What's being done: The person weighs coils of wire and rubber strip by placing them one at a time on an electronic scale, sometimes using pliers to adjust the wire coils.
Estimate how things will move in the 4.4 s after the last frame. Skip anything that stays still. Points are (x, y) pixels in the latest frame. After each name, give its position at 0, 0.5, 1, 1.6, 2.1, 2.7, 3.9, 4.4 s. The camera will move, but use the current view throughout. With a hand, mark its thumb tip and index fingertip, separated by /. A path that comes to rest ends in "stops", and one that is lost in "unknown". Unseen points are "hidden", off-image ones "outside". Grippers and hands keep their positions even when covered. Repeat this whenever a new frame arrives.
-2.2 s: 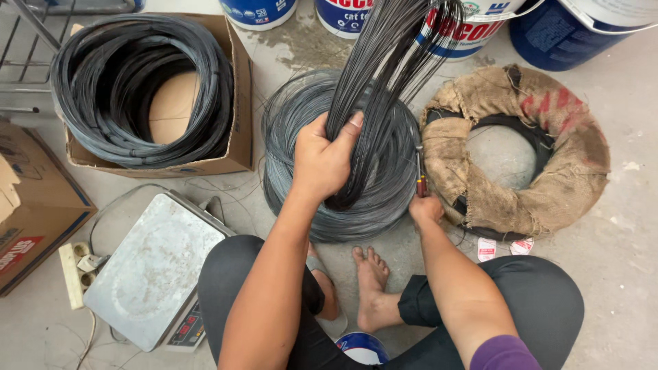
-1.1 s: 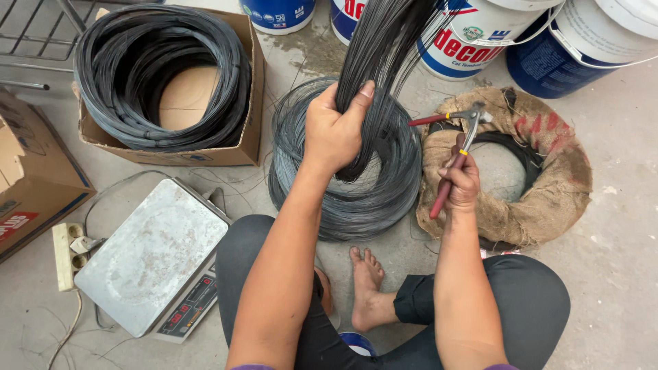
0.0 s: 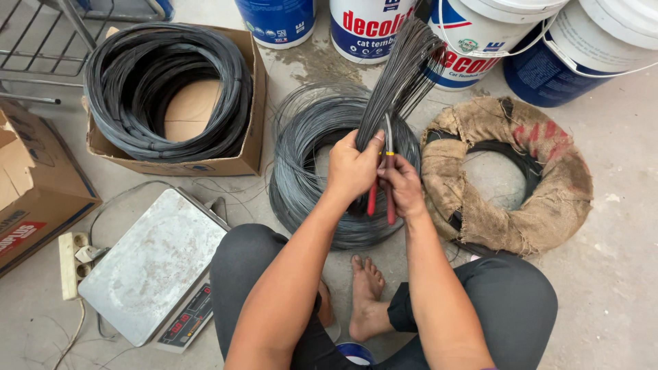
small coil of black wire: (391, 103) (388, 117) (388, 118) (390, 114) (390, 112) (387, 111) (380, 91) (398, 90)
red-handled pliers: (386, 162) (359, 126) (359, 129) (361, 122) (359, 123) (361, 123) (409, 198) (400, 211)
left hand: (379, 133)/(377, 147) (377, 144)/(377, 149) (373, 145)/(373, 149) (374, 138)/(372, 138) (377, 139)/(375, 142) (377, 140)/(373, 143) (366, 118)/(368, 131) (372, 119)/(372, 134)
right hand: (378, 170)/(381, 167) (369, 141)/(353, 137) (366, 141)/(356, 141) (381, 182)/(377, 183) (390, 195)/(388, 195) (355, 161)/(356, 163) (397, 200)/(408, 197) (418, 179)/(428, 190)

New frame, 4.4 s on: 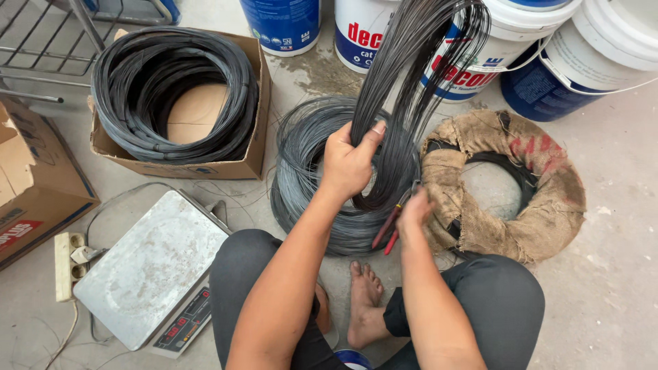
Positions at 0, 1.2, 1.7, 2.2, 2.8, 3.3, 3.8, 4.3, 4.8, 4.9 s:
small coil of black wire: (406, 98) (134, 162) (117, 286) (155, 273) (157, 266) (156, 266) (156, 269) (149, 274) stops
left hand: (380, 125)/(379, 139) (78, 279)/(102, 281) (125, 358)/(143, 350) (163, 332)/(179, 327) (176, 318)/(185, 318) (190, 303)/(202, 310) (186, 315)/(196, 316) (179, 318)/(193, 322) (189, 315)/(195, 316) (189, 315)/(195, 317)
right hand: (419, 186)/(428, 197) (236, 182)/(247, 192) (189, 233)/(200, 239) (213, 228)/(223, 227) (223, 225)/(227, 214) (206, 245)/(225, 222) (213, 252)/(226, 231) (202, 262)/(227, 245) (209, 270)/(222, 258) (208, 266)/(225, 254)

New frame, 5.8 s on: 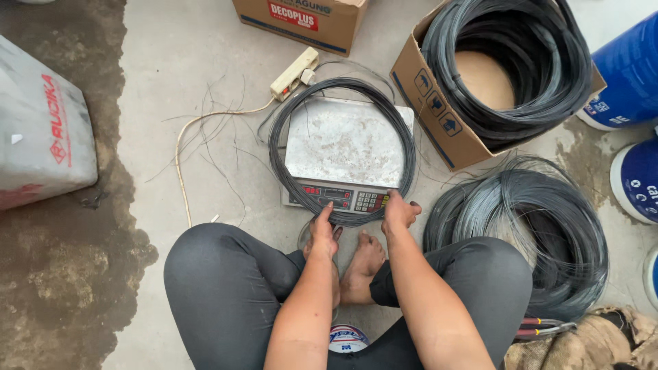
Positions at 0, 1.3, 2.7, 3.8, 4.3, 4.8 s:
small coil of black wire: (342, 151) (368, 128) (378, 107) (366, 83) (382, 82) (382, 125)
left hand: (334, 199)/(322, 210) (343, 170)/(341, 176) (363, 82)/(353, 87) (272, 79)/(268, 86) (279, 65)/(274, 75) (328, 98)/(314, 103)
right hand: (390, 191)/(412, 205) (405, 187)/(398, 195) (388, 165)/(387, 173) (443, 100)/(463, 86) (468, 125)/(500, 58) (439, 131)/(470, 22)

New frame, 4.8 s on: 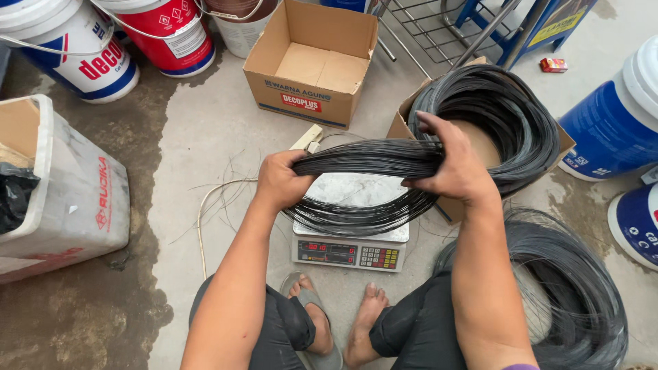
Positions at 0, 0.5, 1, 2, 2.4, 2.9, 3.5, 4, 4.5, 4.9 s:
small coil of black wire: (362, 185) (364, 196) (359, 194) (332, 199) (342, 182) (346, 206) (362, 212) (362, 216) (359, 211) (359, 217)
left hand: (320, 167)/(310, 171) (345, 180)/(335, 180) (351, 173)/(337, 175) (333, 172)/(329, 167) (330, 161)/(321, 156) (324, 179)/(316, 174) (343, 188)/(338, 180) (343, 186)/(334, 181) (345, 177)/(335, 174) (346, 185)/(336, 180)
right hand: (407, 188)/(417, 112) (395, 196)/(393, 156) (399, 178)/(400, 151) (391, 188)/(387, 163) (396, 183)/(394, 142) (393, 161)/(396, 188) (449, 159)/(432, 134) (438, 178)/(430, 170) (441, 172)/(440, 175) (402, 207)/(405, 201)

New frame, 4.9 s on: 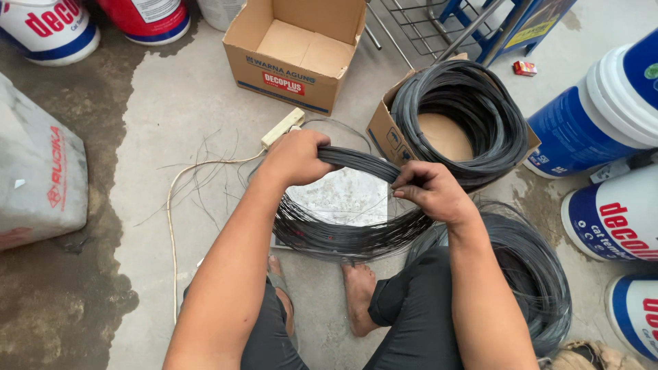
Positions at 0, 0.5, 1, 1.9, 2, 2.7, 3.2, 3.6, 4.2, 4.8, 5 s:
small coil of black wire: (347, 201) (338, 195) (340, 186) (331, 189) (332, 192) (351, 177) (346, 176) (348, 176) (333, 182) (325, 186) (322, 184)
left hand: (337, 168)/(326, 163) (352, 179)/(349, 168) (350, 156)/(351, 144) (354, 190)/(348, 173) (353, 185)/(351, 161) (376, 186)/(379, 185) (370, 196)/(377, 204) (360, 179)/(372, 137) (342, 169)/(344, 157) (350, 180)/(353, 159) (353, 183)/(353, 159)
right hand: (390, 193)/(393, 187) (358, 183)/(358, 175) (382, 157)/(396, 158) (362, 181)/(372, 173) (360, 182)/(370, 175) (366, 167)/(375, 163) (371, 175)/(379, 167) (373, 178)/(375, 155) (365, 178)/(372, 168) (353, 177)/(363, 172) (355, 174)/(365, 169)

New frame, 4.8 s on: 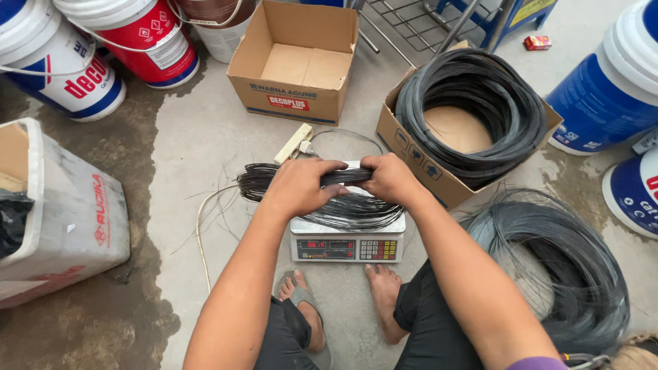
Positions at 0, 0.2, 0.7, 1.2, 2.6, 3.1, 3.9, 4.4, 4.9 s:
left hand: (342, 189)/(344, 168) (346, 191)/(345, 168) (344, 183)/(341, 169) (350, 170)/(331, 167) (338, 164)/(346, 162) (349, 155)/(338, 159) (350, 149)/(349, 149) (344, 185)/(344, 185) (342, 189)/(338, 168)
right hand: (352, 184)/(362, 177) (355, 180)/(364, 174) (346, 183)/(355, 177) (352, 174)/(360, 169) (350, 173)/(354, 167) (341, 176)/(344, 168) (340, 178)/(348, 168) (344, 178)/(343, 169) (346, 187)/(343, 173)

